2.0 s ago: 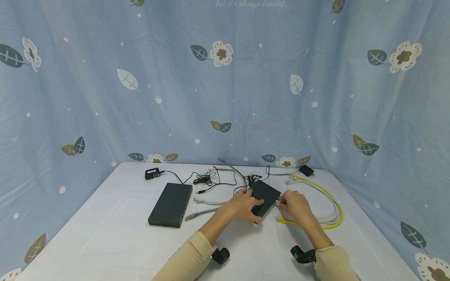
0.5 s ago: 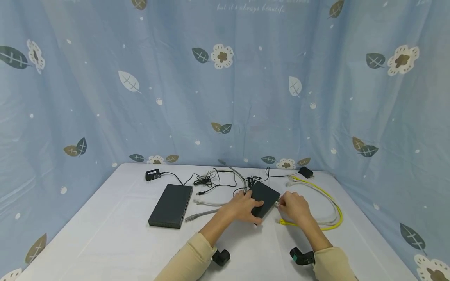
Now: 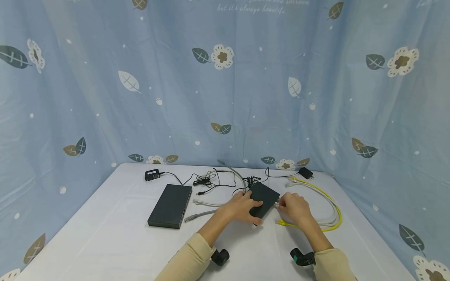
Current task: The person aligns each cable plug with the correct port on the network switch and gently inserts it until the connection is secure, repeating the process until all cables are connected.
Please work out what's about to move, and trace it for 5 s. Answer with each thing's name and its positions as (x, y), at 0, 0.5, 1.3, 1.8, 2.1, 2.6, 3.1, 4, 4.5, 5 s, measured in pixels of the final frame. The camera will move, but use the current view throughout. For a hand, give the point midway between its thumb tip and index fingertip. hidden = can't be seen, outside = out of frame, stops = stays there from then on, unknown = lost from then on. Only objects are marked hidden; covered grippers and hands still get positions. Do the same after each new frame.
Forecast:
right hand: (279, 211) (279, 209) (282, 208) (282, 219) (283, 224) (284, 227) (283, 226) (280, 221) stops

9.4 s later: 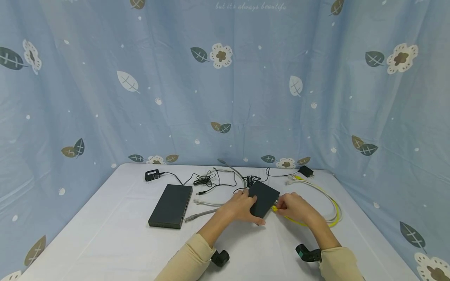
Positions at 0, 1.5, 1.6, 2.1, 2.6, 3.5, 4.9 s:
small black network switch: (263, 200) (265, 202) (265, 202) (265, 202) (265, 202) (264, 202) (270, 208)
left hand: (260, 211) (261, 213) (261, 213) (262, 213) (262, 213) (262, 213) (265, 219)
right hand: (277, 215) (281, 214) (281, 214) (281, 214) (281, 213) (280, 212) (289, 215)

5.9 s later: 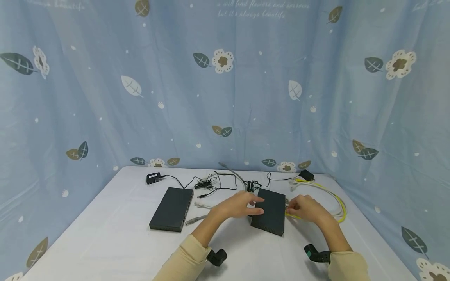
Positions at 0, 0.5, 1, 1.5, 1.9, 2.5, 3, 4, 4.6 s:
left hand: (263, 209) (251, 203) (215, 203) (190, 202) (185, 202) stops
right hand: (287, 216) (287, 215) (287, 215) (287, 215) (287, 211) (277, 200) (254, 197) (213, 196) (209, 194)

